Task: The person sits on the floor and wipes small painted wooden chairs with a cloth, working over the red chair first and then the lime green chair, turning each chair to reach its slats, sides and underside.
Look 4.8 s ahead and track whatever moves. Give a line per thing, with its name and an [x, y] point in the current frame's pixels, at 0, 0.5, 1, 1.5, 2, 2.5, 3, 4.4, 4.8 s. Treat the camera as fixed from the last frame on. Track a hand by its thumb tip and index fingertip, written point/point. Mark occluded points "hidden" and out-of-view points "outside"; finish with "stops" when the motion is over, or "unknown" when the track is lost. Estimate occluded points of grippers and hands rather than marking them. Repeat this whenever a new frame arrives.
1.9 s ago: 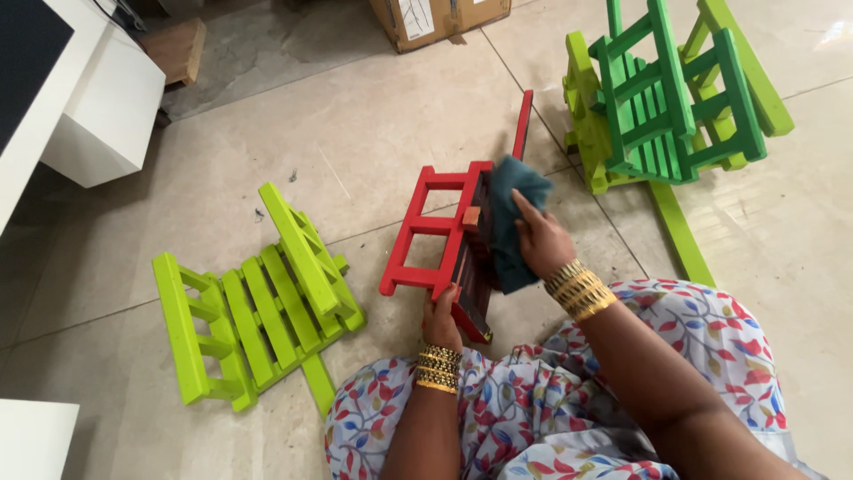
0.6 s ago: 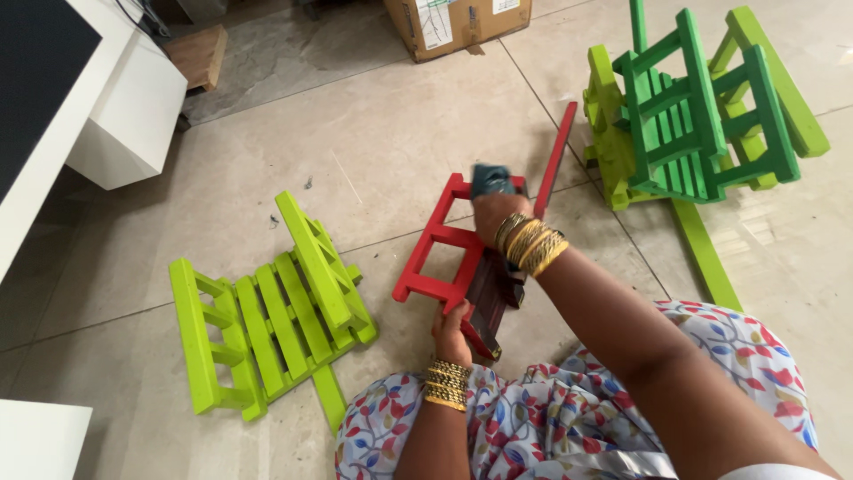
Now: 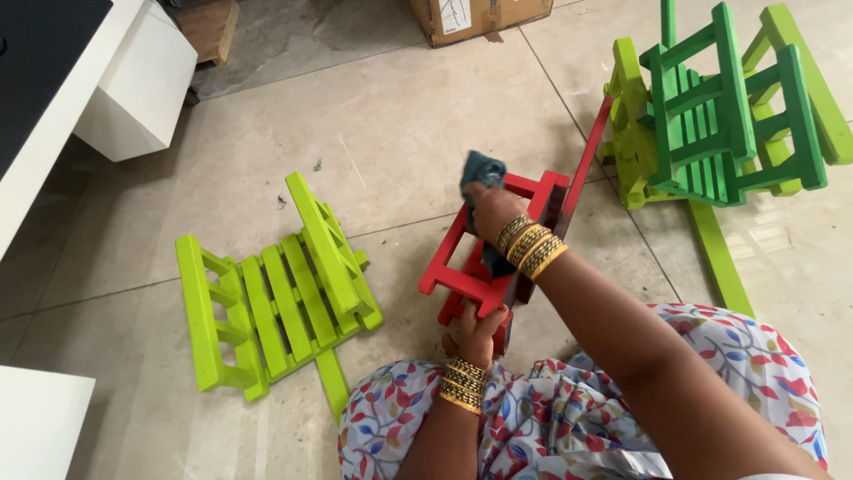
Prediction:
red wooden chair: [504, 251] [511, 237] [506, 246] [500, 245] [492, 247] [486, 244] [481, 243] [484, 253] [485, 257]
dark teal cloth: [484, 193] [458, 273] [472, 194] [472, 229] [471, 229] [499, 269] [512, 323] [571, 210] [542, 241]
left hand: [499, 309]/[488, 291] [503, 305]/[494, 286] [507, 314]/[495, 289] [504, 306]/[487, 279] [493, 302]/[493, 285] [484, 297]/[479, 280] [464, 289]/[466, 278] [477, 308]/[478, 296] [469, 308]/[472, 299]
right hand: [479, 213]/[472, 189] [473, 284]/[445, 271] [481, 223]/[472, 195] [490, 244]/[476, 208] [487, 245]/[486, 203] [509, 292]/[512, 251] [507, 315]/[493, 290] [590, 228]/[588, 187] [556, 245]/[553, 235]

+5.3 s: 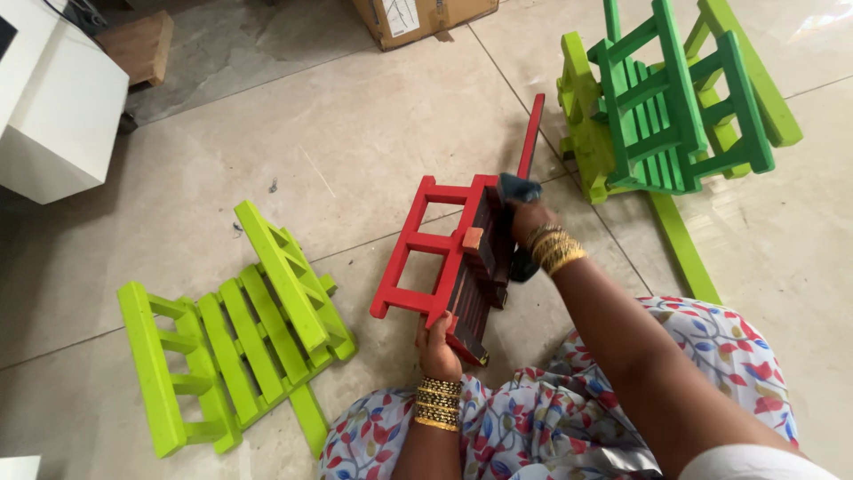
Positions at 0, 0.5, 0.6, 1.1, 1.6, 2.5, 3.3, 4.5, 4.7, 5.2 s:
red wooden chair: [456, 261] [454, 259] [454, 260] [454, 262] [454, 259] [431, 258] [430, 264] [457, 275] [454, 261] [455, 248]
dark teal cloth: [520, 213] [567, 268] [553, 258] [520, 300] [523, 301] [551, 274] [541, 268] [532, 285] [528, 277] [534, 263]
left hand: [451, 321]/[450, 307] [439, 313]/[440, 303] [440, 311]/[442, 303] [440, 317]/[444, 308] [441, 305]/[441, 294] [371, 275]/[382, 263] [496, 281]/[489, 279] [412, 270]/[396, 265] [408, 284]/[388, 274] [437, 317]/[408, 311]
right hand: [511, 220]/[502, 199] [571, 263]/[564, 233] [553, 246]/[545, 217] [500, 284]/[505, 269] [509, 290]/[489, 272] [557, 273]/[561, 239] [551, 268]/[558, 236] [513, 261]/[520, 249] [507, 289]/[515, 254] [521, 293]/[529, 261]

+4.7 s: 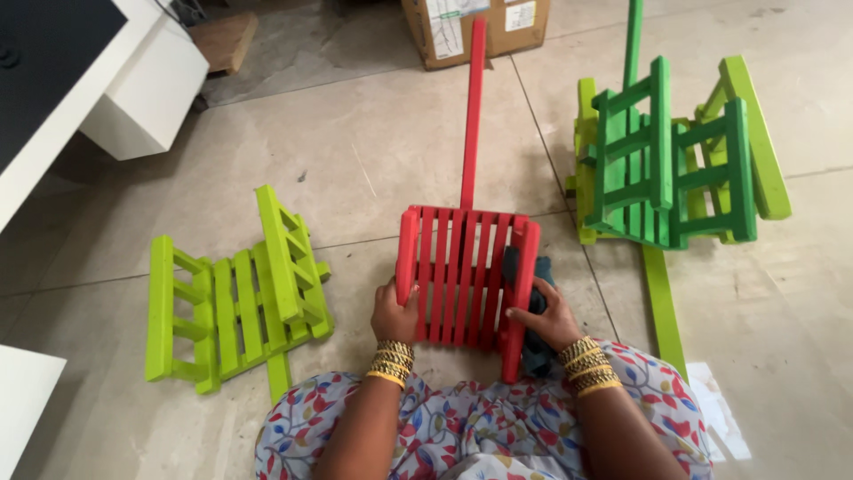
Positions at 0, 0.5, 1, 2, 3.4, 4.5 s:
red wooden chair: [464, 275] [468, 263] [487, 263] [506, 262] stops
dark teal cloth: [533, 304] [544, 292] [610, 272] [528, 83] [500, 125] [478, 86]
left hand: [417, 288]/[401, 275] [440, 325]/[413, 314] [466, 326]/[448, 307] [493, 326]/[490, 317] [492, 333]/[487, 326] [490, 336]/[484, 327]
right hand: [510, 312]/[525, 279] [525, 319]/[539, 289] [604, 295]/[642, 255] [548, 84]/[590, 26] [467, 125]/[526, 81] [475, 21]/[511, 33]

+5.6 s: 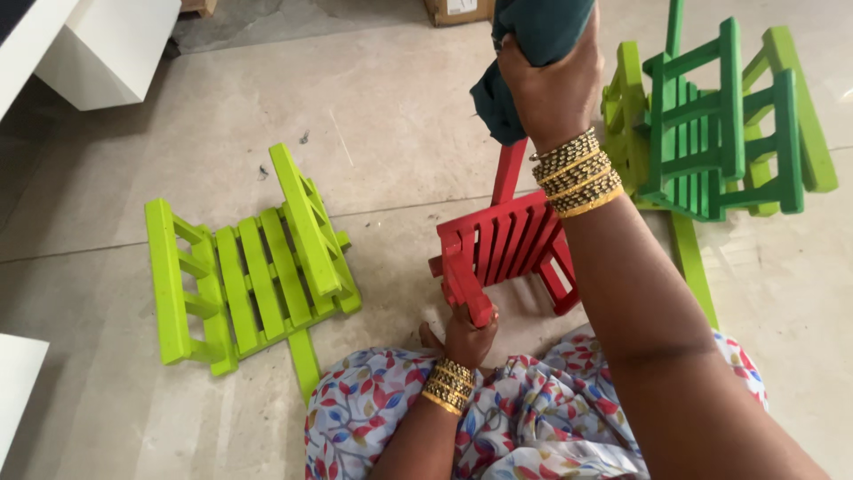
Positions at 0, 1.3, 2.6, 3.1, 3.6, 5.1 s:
red wooden chair: [507, 245] [505, 244] [514, 235] [528, 231] [520, 235] [516, 240]
dark teal cloth: [526, 53] [520, 69] [576, 162] [471, 211] [605, 170] [474, 227]
left hand: [496, 315]/[490, 305] [496, 315]/[489, 306] [505, 296]/[500, 287] [498, 301]/[490, 290] [498, 298]/[492, 289] [487, 303]/[478, 294]
right hand: [508, 41]/outside [506, 48]/[563, 5] [571, 184]/[598, 150] [468, 240]/[445, 227] [619, 187]/[631, 177] [459, 263]/[431, 244]

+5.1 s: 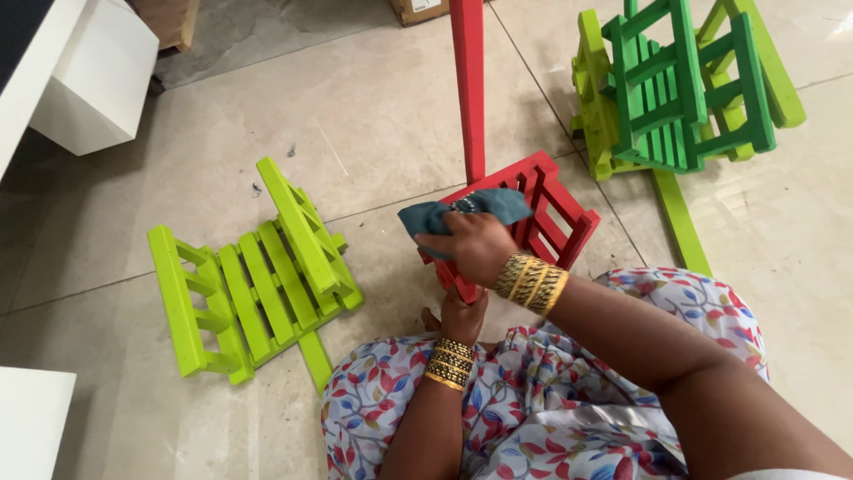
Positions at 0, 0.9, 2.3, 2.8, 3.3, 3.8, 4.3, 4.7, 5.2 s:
red wooden chair: [507, 224] [496, 218] [498, 221] [482, 230] [432, 215] [494, 204] [535, 216] [547, 221] [550, 215]
dark teal cloth: [460, 216] [494, 254] [527, 272] [516, 306] [509, 311] [490, 324] [462, 351] [470, 347] [512, 333]
left hand: [486, 289]/[476, 282] [487, 291]/[482, 287] [489, 290]/[481, 286] [479, 271]/[470, 268] [426, 265]/[419, 264] [444, 224]/[442, 228] [471, 194]/[470, 197] [482, 182]/[479, 191] [520, 265]/[466, 236]
right hand: [450, 253]/[420, 238] [462, 279]/[459, 249] [514, 275]/[514, 266] [530, 319]/[510, 296] [516, 324]/[506, 304] [492, 338]/[480, 322] [470, 358]/[456, 345] [471, 365]/[454, 351] [455, 362]/[453, 348]

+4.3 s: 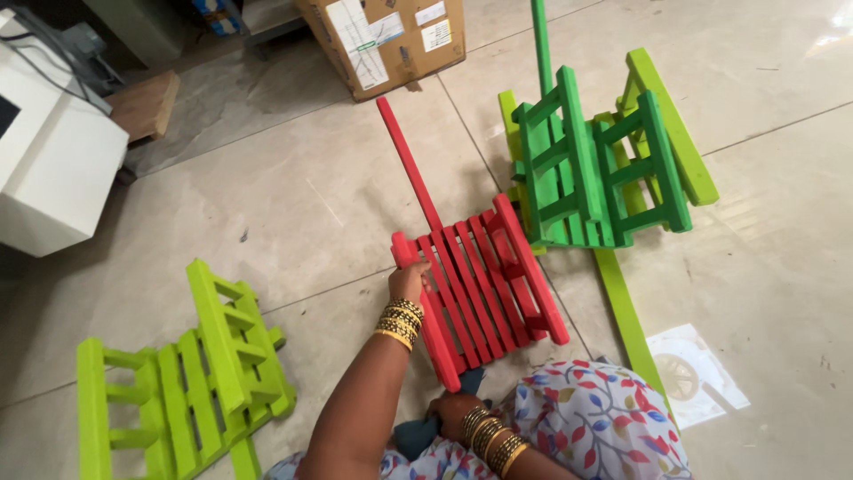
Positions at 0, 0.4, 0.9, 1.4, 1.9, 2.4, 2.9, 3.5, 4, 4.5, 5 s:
red wooden chair: [469, 291] [483, 292] [482, 289] [496, 273] [493, 266] [473, 270] stops
dark teal cloth: [429, 421] [438, 417] [477, 399] [460, 408] [453, 405] [439, 374] [457, 358] [462, 354] [472, 357] [481, 363] [479, 339]
lime green wooden chair: [187, 384] [187, 384] [187, 384] [187, 384] [187, 384] [187, 384] [199, 376] [238, 342] [242, 351] [261, 349] [266, 309]
left hand: [429, 258]/[429, 260] [439, 244]/[438, 253] [481, 327]/[427, 299] [478, 312]/[440, 271] [468, 271]/[431, 257] [264, 371]/[204, 389] [304, 359]/[269, 341] [209, 428]/[180, 425] [195, 363]/[180, 405] [238, 367]/[204, 393] [298, 346]/[236, 353]
right hand: [437, 429]/[423, 415] [438, 437]/[421, 421] [418, 437]/[418, 419] [436, 452]/[418, 429] [439, 443]/[416, 420] [456, 379]/[433, 356] [471, 362]/[453, 343] [476, 357]/[456, 338] [487, 361]/[469, 343] [496, 369]/[474, 351] [488, 342]/[489, 322]

